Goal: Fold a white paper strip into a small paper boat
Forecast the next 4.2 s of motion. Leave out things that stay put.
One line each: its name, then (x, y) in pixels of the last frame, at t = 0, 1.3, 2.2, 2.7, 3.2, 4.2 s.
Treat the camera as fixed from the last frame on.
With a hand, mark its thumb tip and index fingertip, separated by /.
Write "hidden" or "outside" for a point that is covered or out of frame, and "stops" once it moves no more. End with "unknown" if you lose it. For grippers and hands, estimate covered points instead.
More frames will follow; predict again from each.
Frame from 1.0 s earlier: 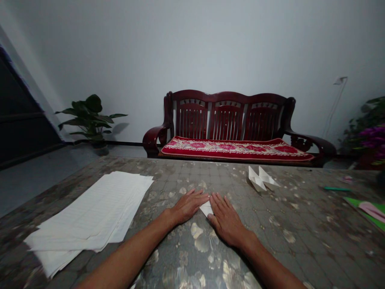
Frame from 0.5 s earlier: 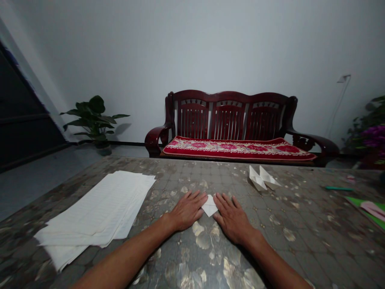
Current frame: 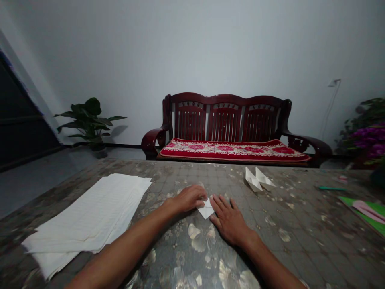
left hand: (203, 206)/(207, 201) (205, 202)/(203, 197) (201, 207)/(199, 211) (198, 203)/(196, 206) stops
right hand: (210, 217)/(208, 200) (216, 202)/(214, 205) (211, 208)/(213, 212) (213, 205)/(213, 207) (214, 206)/(213, 203) (213, 207)/(208, 204)

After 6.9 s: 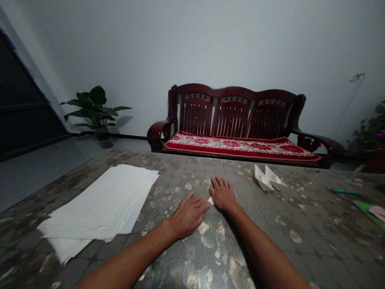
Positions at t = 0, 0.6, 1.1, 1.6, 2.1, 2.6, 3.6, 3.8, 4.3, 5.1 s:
white folded paper boat: (211, 201) (216, 194) (216, 198) (215, 200) (216, 200) (216, 200) (215, 200) (216, 199) stops
left hand: (203, 215)/(211, 207) (201, 215)/(211, 202) (205, 196)/(209, 194) (208, 196)/(210, 198) (207, 197)/(209, 200) (209, 196)/(211, 198) (205, 197)/(207, 202) (204, 196)/(206, 200) (210, 194)/(211, 196) (208, 195)/(211, 198)
right hand: (211, 188)/(212, 179) (224, 193)/(219, 190) (227, 195)/(223, 196) (224, 199)/(220, 200) (225, 200)/(219, 202) (226, 200)/(220, 200) (227, 199)/(223, 201) stops

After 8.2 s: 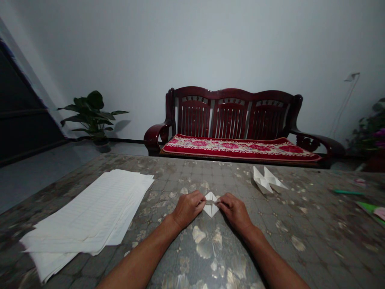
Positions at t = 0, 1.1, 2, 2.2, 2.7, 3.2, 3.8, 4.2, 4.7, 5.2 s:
white folded paper boat: (211, 204) (211, 203) (212, 203) (212, 203) (212, 205) (210, 212) (209, 215) (210, 209) (210, 209) (210, 205)
left hand: (203, 201)/(204, 204) (201, 200)/(203, 204) (206, 199)/(206, 203) (204, 199)/(206, 203) (207, 199)/(212, 193) (203, 200)/(209, 194) (201, 205)/(212, 196) (201, 205)/(203, 207) (202, 203)/(204, 206) (201, 200)/(203, 204)
right hand: (218, 203)/(217, 207) (218, 201)/(218, 207) (219, 201)/(218, 207) (220, 201)/(219, 207) (222, 201)/(217, 204) (226, 204)/(221, 202) (220, 209)/(212, 196) (222, 206)/(218, 206) (219, 206)/(215, 210) (221, 203)/(218, 206)

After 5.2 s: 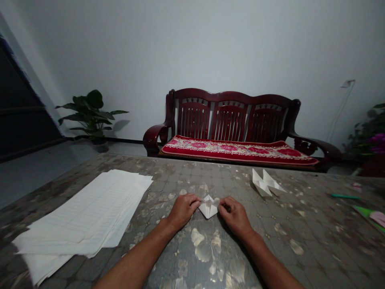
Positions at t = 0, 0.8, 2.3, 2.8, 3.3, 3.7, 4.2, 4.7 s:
white folded paper boat: (209, 207) (209, 201) (210, 199) (209, 203) (211, 202) (209, 204) (206, 206) (211, 204)
left hand: (200, 202)/(202, 206) (194, 199)/(195, 201) (194, 199)/(193, 201) (195, 205)/(196, 202) (200, 202)/(198, 203) (196, 201)/(196, 204) (192, 203)/(195, 209) (202, 208)/(210, 207)
right hand: (220, 206)/(218, 208) (223, 201)/(225, 205) (227, 200)/(228, 203) (225, 202)/(226, 205) (225, 203)/(225, 204) (224, 205)/(216, 199) (217, 208)/(215, 209) (217, 207)/(214, 208)

